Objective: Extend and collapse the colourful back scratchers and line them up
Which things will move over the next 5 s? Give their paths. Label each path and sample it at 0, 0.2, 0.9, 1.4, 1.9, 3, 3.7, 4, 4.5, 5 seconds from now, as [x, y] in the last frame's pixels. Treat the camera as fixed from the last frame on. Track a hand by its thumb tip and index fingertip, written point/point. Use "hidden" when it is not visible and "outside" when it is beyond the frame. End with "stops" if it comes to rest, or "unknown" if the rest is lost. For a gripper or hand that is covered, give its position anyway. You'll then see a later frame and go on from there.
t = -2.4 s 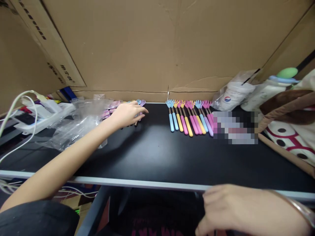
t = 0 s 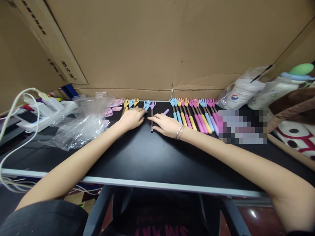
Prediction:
purple claw back scratcher with metal shaft: [152, 117] [150, 117] [159, 139] [163, 140] [168, 142] [164, 132] [166, 128] [166, 128] stops
purple handle grip: [165, 113] [160, 112] [164, 129] [169, 135] [175, 135] [203, 120] [197, 130] [196, 131] [196, 131] [195, 133]
left hand: [144, 117]/[147, 112] [142, 116]/[145, 112] [152, 123]/[158, 120] [154, 133]/[152, 131] [165, 142]/[163, 137] [163, 133]/[163, 129] [163, 129]/[163, 126] [163, 129]/[164, 127] [163, 130]/[163, 127] [164, 131]/[165, 129]
right hand: [153, 128]/[149, 119] [150, 129]/[148, 121] [168, 153]/[159, 146] [179, 141]/[176, 139] [179, 137]/[176, 134] [200, 124]/[199, 120] [192, 133]/[195, 133] [191, 133]/[195, 132] [191, 133]/[196, 132] [191, 135]/[191, 133]

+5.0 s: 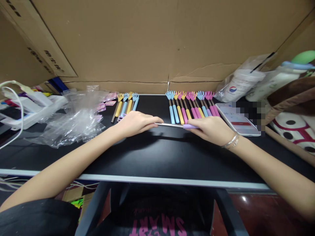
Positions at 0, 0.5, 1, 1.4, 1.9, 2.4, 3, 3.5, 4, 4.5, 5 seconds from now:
purple claw back scratcher with metal shaft: [159, 124] [160, 123] [160, 124] [159, 124] [160, 124] [159, 125] [163, 125] [165, 126] [164, 128] [165, 129] [161, 127]
left hand: [158, 125]/[160, 123] [158, 125]/[160, 122] [158, 125]/[161, 122] [159, 127]/[162, 123] [160, 126]/[161, 123] [160, 127]/[162, 123] [162, 127]/[164, 122] [161, 125]/[165, 121] [163, 130]/[164, 125] [163, 129]/[166, 128] [160, 129]/[161, 125]

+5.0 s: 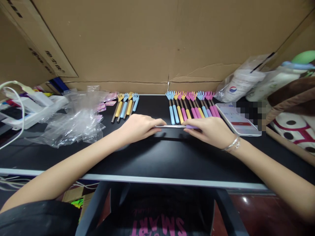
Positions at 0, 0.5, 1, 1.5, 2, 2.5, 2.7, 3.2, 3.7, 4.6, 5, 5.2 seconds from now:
purple claw back scratcher with metal shaft: [161, 127] [159, 121] [156, 120] [156, 119] [158, 121] [161, 124] [161, 124] [161, 124] [161, 123] [164, 127] stops
purple handle grip: [190, 127] [200, 121] [196, 121] [195, 121] [193, 123] [193, 122] [193, 122] [192, 125] [192, 125] [190, 126] [188, 130] [188, 130]
left hand: [160, 129]/[161, 125] [150, 122]/[148, 123] [149, 123]/[147, 127] [150, 121]/[150, 123] [153, 122]/[152, 120] [157, 126]/[155, 130] [156, 127]/[155, 129] [155, 125]/[155, 123] [157, 124]/[155, 122] [159, 129]/[158, 130] [159, 128]/[156, 126] [159, 129]/[156, 127]
right hand: [186, 129]/[185, 126] [192, 125]/[194, 124] [192, 124]/[191, 122] [190, 123]/[189, 124] [188, 125]/[189, 126] [189, 125]/[192, 123] [189, 125]/[192, 124] [187, 128]/[189, 127] [187, 128]/[189, 127] [186, 129]/[188, 124] [182, 132]/[185, 133] [183, 132]/[186, 133]

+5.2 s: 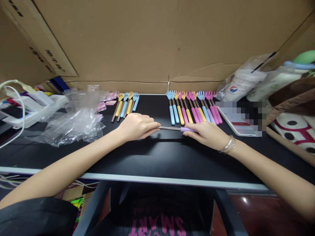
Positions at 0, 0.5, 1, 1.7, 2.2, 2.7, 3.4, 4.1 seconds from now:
purple claw back scratcher with metal shaft: [164, 128] [165, 131] [165, 129] [165, 130] [166, 131] [165, 130] [166, 133] [168, 133]
purple handle grip: [188, 130] [189, 130] [188, 130] [188, 131] [188, 130] [188, 131] [182, 135] [188, 131]
left hand: [159, 129]/[156, 126] [162, 133]/[160, 138] [160, 131]/[159, 132] [160, 131]/[159, 130] [164, 134]/[163, 139] [161, 131]/[160, 130] [161, 134]/[160, 132] [165, 135]/[166, 139]
right hand: [183, 132]/[186, 132] [185, 132]/[189, 128] [182, 132]/[186, 129] [182, 134]/[185, 133] [183, 132]/[188, 128] [181, 134]/[184, 133] [181, 134]/[181, 142] [183, 134]/[185, 128]

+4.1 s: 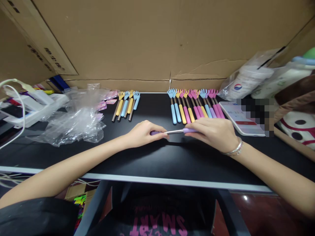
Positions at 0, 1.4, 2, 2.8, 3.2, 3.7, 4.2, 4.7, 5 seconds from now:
purple claw back scratcher with metal shaft: [170, 132] [169, 133] [167, 126] [162, 123] [163, 126] [164, 127] [164, 127] [165, 129] [165, 126]
purple handle grip: [190, 130] [189, 134] [189, 126] [184, 124] [182, 128] [183, 128] [184, 127] stops
left hand: [167, 135]/[167, 138] [165, 134]/[163, 131] [161, 127]/[161, 127] [156, 123]/[157, 123] [158, 126]/[158, 123] [159, 128]/[159, 127] [160, 129]/[158, 129] [162, 132]/[162, 135] [161, 128]/[160, 127]
right hand: [186, 133]/[187, 128] [184, 136]/[183, 136] [189, 129]/[184, 125] [191, 125]/[187, 127] [189, 127]/[185, 134] [188, 127]/[187, 134] [188, 129]/[187, 132] [189, 130]/[189, 126] [189, 128]/[188, 125]

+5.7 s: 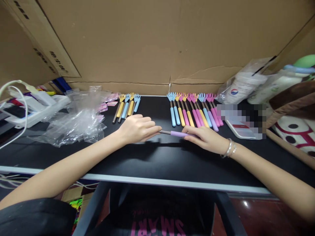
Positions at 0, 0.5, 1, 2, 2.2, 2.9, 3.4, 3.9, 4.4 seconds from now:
left hand: [160, 132]/[158, 128] [160, 132]/[159, 129] [162, 133]/[161, 132] [162, 136]/[161, 140] [163, 137]/[161, 140] [162, 133]/[162, 128] [163, 132]/[162, 129] [164, 134]/[164, 133] [164, 135]/[164, 133]
right hand: [183, 138]/[184, 139] [184, 137]/[185, 138] [185, 134]/[186, 133] [186, 136]/[186, 132] [186, 136]/[186, 132] [184, 134]/[184, 131] [182, 133]/[183, 134] [184, 134]/[185, 129] [184, 134]/[183, 130]

